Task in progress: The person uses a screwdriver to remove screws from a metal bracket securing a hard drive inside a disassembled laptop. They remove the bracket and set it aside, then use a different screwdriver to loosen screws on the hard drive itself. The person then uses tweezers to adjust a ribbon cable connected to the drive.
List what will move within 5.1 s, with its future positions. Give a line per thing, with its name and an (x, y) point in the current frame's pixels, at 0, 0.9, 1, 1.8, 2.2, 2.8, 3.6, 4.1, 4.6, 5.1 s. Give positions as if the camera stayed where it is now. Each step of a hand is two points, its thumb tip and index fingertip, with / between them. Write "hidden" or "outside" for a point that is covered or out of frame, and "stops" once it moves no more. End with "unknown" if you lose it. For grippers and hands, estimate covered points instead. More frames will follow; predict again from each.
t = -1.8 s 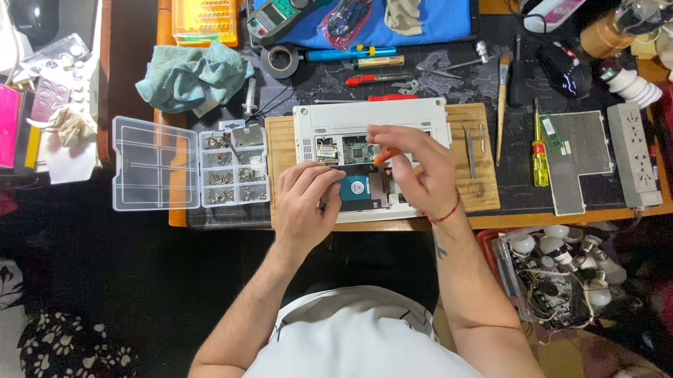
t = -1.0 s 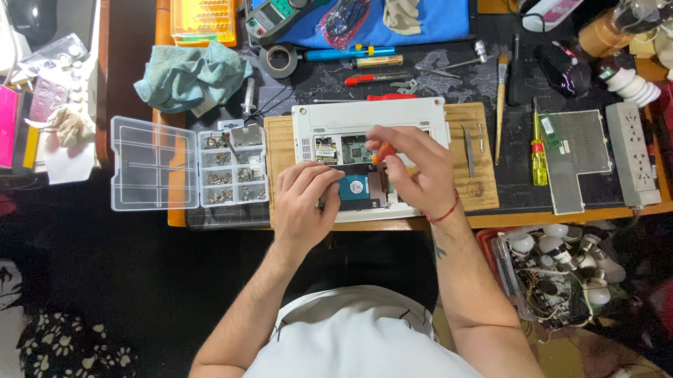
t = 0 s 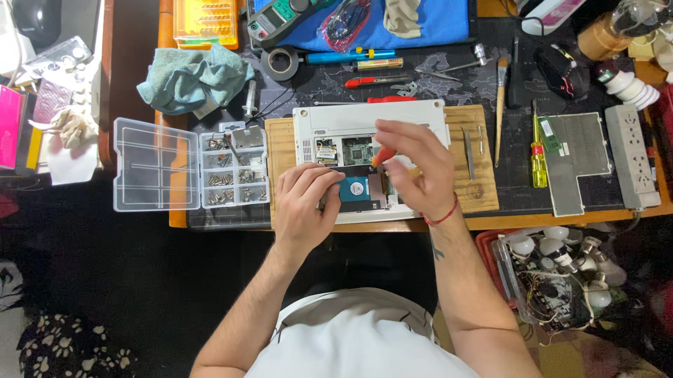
red and orange screwdriver: (384, 155) (385, 153) (386, 151) (386, 151) (384, 152) (384, 151) (401, 132) (357, 143) (327, 150) (321, 156)
left hand: (334, 185)/(344, 176) (334, 185)/(343, 176) (334, 185)/(343, 177) (334, 185)/(343, 177) (334, 186)/(344, 177) (334, 185)/(343, 178) (329, 183)/(339, 174) (310, 188)/(307, 175) (277, 184)/(275, 181) (234, 167)/(238, 161)
right hand: (388, 161)/(376, 135) (378, 157)/(380, 135) (381, 156)/(380, 134) (384, 155)/(381, 136) (380, 155)/(381, 136) (393, 153)/(378, 125) (403, 133)/(414, 107) (358, 137)/(372, 111) (324, 145)/(342, 120) (319, 160)/(339, 135)

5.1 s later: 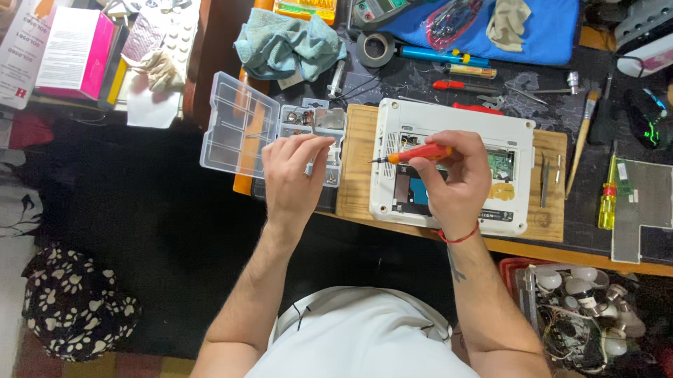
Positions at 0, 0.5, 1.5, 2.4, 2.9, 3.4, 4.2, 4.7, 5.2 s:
red and orange screwdriver: (416, 154) (425, 150) (432, 197) (419, 207) (415, 211) (415, 213) (421, 209) stops
left hand: (323, 147)/(332, 142) (324, 139)/(338, 133) (390, 184)/(399, 181) stops
right hand: (413, 158)/(441, 137) (428, 153)/(458, 132) (419, 204)/(436, 176) (408, 208)/(413, 194) (406, 226)/(406, 203) (417, 219)/(407, 204) (424, 214)/(411, 192) (414, 210)/(416, 192) (417, 206)/(419, 192)

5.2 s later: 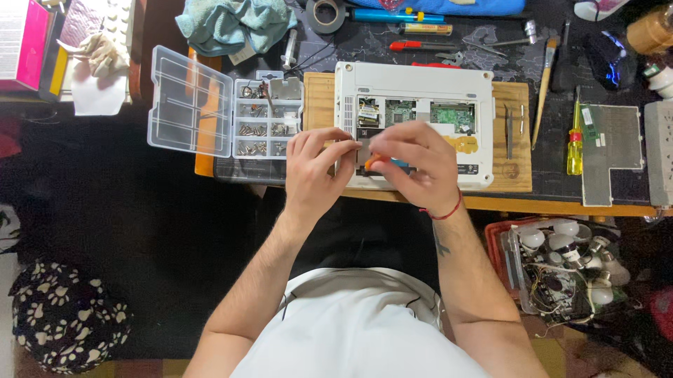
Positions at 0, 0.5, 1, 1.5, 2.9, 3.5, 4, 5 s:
red and orange screwdriver: (376, 161) (375, 157) (378, 158) (379, 159) (408, 108) (412, 103) (390, 100) (381, 105)
left hand: (348, 149)/(356, 146) (348, 149)/(358, 147) (348, 149)/(357, 147) (348, 150)/(357, 146) (353, 145)/(356, 132) (349, 128)/(349, 124) (326, 119)/(323, 116) (289, 97)/(291, 91)
right hand: (373, 161)/(371, 146) (383, 152)/(366, 137) (378, 159)/(365, 137) (373, 161)/(373, 138) (423, 96)/(439, 75) (421, 96)/(444, 72) (394, 105)/(424, 86) (387, 110)/(412, 91)

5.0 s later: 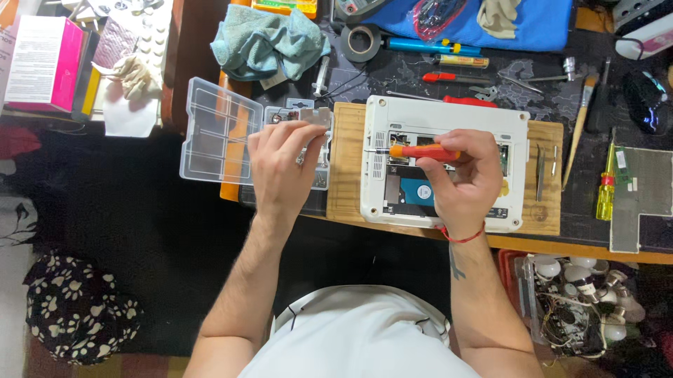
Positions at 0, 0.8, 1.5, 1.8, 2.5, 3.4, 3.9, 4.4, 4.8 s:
red and orange screwdriver: (416, 151) (433, 150) (505, 188) (499, 191) (485, 206) (475, 221) stops
left hand: (321, 135)/(324, 130) (349, 160)/(355, 154) (405, 189)/(425, 187) (406, 190)/(425, 187) (402, 189)/(421, 186) stops
right hand: (422, 157)/(450, 141) (438, 153)/(471, 135) (510, 190)/(544, 176) (499, 194)/(534, 171) (471, 209)/(494, 186) (457, 225)/(481, 210) (451, 225)/(469, 211) (456, 225)/(472, 209) (454, 224)/(472, 207)

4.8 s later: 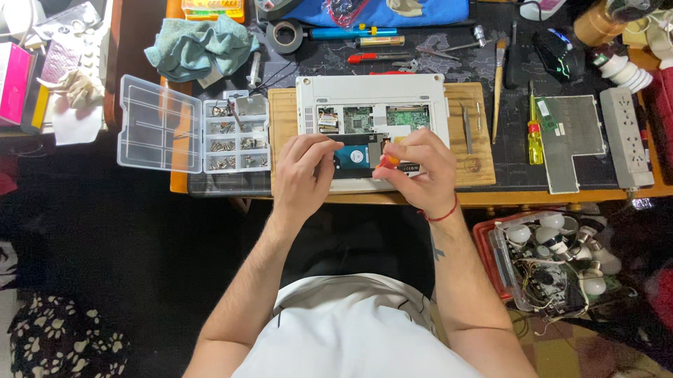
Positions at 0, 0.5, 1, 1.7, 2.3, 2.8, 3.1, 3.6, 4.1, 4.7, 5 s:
right hand: (374, 169)/(384, 148) (375, 164)/(368, 149) (375, 164)/(373, 150) (396, 157)/(388, 134) (393, 161)/(376, 151) (378, 168)/(373, 146) (391, 154)/(376, 135) (394, 155)/(379, 143) (391, 161)/(379, 143) (376, 156)/(383, 132) (377, 159)/(384, 139)

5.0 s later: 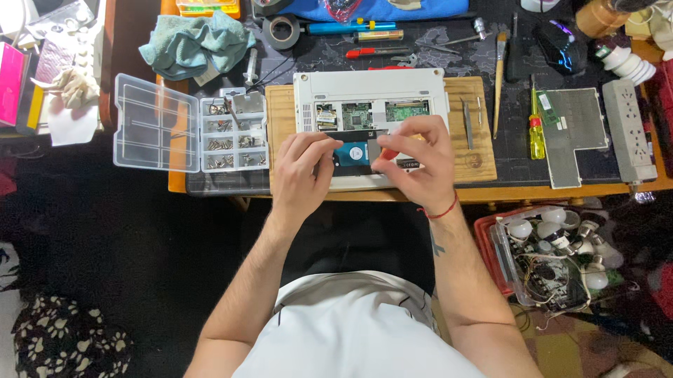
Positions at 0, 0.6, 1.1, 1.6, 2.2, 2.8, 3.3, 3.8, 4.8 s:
red and orange screwdriver: (387, 153) (388, 152) (389, 153) (386, 155) (387, 146) (406, 122) (369, 109) (362, 111) (317, 116)
left hand: (326, 149)/(342, 144) (326, 149)/(342, 145) (327, 148)/(341, 144) (327, 149)/(341, 145) (327, 149)/(343, 145) (325, 148)/(339, 143) (328, 150)/(326, 136) (325, 149)/(323, 142) (249, 136)/(247, 133)
right hand: (376, 157)/(382, 136) (387, 152)/(385, 131) (396, 151)/(384, 127) (380, 162)/(384, 136) (381, 153)/(386, 123) (415, 118)/(423, 92) (376, 101)/(389, 74) (366, 103)/(380, 78) (318, 123)/(344, 109)

